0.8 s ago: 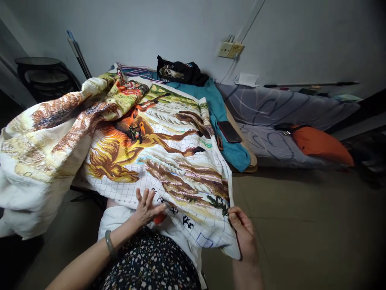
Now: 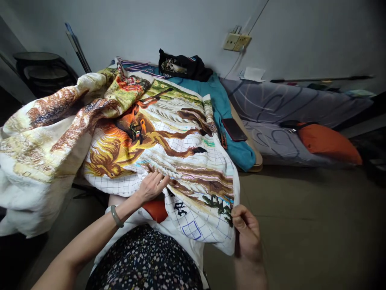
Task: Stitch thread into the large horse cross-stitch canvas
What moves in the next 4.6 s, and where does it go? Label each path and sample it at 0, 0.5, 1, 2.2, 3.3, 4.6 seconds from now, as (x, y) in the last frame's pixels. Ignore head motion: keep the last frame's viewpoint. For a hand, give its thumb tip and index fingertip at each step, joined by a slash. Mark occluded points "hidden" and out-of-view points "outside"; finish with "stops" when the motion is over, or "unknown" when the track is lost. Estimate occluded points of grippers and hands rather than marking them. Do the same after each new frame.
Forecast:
large horse cross-stitch canvas: (135, 141) (135, 141) (132, 143) (122, 137) (122, 134) (122, 133)
needle with pale yellow thread: (233, 212) (238, 202) (245, 169) (216, 180) (157, 173) (156, 170)
left hand: (163, 182)/(168, 178) (157, 186)/(162, 185) (163, 181)/(165, 182) (153, 162)/(154, 153) (153, 162)/(155, 154) (154, 166)/(155, 156)
right hand: (235, 215)/(233, 219) (240, 202)/(240, 206) (256, 162)/(252, 169) (200, 168)/(198, 167) (158, 175)/(156, 173) (157, 170)/(161, 169)

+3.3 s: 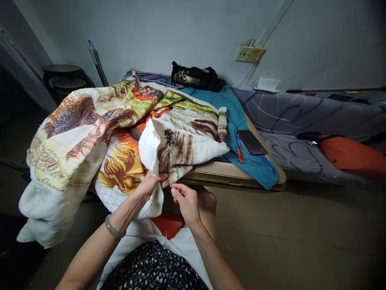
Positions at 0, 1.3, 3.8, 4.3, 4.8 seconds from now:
left hand: (168, 175)/(169, 165) (169, 179)/(169, 167) (170, 180)/(170, 168) (170, 181)/(172, 173) (171, 180)/(172, 168)

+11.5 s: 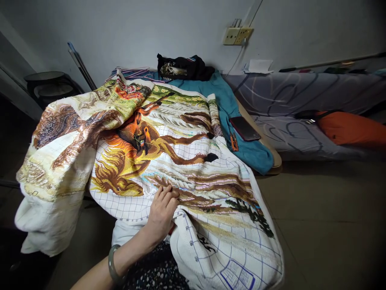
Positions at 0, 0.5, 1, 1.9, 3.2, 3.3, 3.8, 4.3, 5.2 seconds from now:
needle with pale yellow thread: hidden hidden hidden (197, 197) (197, 200) (197, 200) (177, 198) (176, 197) (173, 200)
left hand: (173, 206)/(181, 204) (172, 216)/(185, 210) (162, 201)/(164, 202) (171, 195)/(174, 195) (173, 194)/(173, 194) (174, 194)/(173, 194) (173, 195)/(173, 195) (174, 194)/(173, 195) (173, 191)/(170, 191)

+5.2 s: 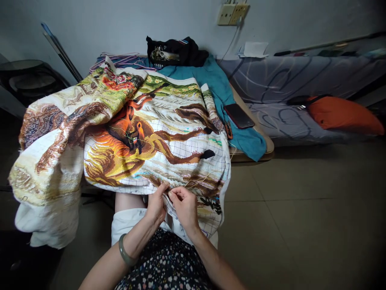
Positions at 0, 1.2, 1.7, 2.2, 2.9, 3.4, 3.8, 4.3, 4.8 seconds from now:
needle with pale yellow thread: (169, 192) (170, 189) (178, 184) (253, 184) (172, 189) (171, 188) (171, 187) (168, 191) (168, 191)
right hand: (171, 192)/(170, 194) (171, 189)/(170, 192) (190, 174)/(189, 176) (239, 181)/(241, 186) (175, 190)/(170, 190) (174, 190)/(170, 192) (173, 190)/(170, 192) (170, 192)/(171, 194) (171, 192)/(170, 195)

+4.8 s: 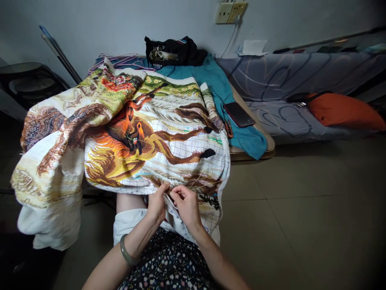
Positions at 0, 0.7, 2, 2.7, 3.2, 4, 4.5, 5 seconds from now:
needle with pale yellow thread: (169, 191) (170, 190) (274, 178) (173, 189) (169, 192) (170, 191) (170, 191) (172, 187)
right hand: (172, 192)/(171, 195) (172, 192)/(172, 194) (300, 179)/(311, 189) (176, 191)/(172, 192) (172, 192)/(172, 195) (172, 192)/(172, 195) (173, 191)/(172, 195) (172, 189)/(175, 189)

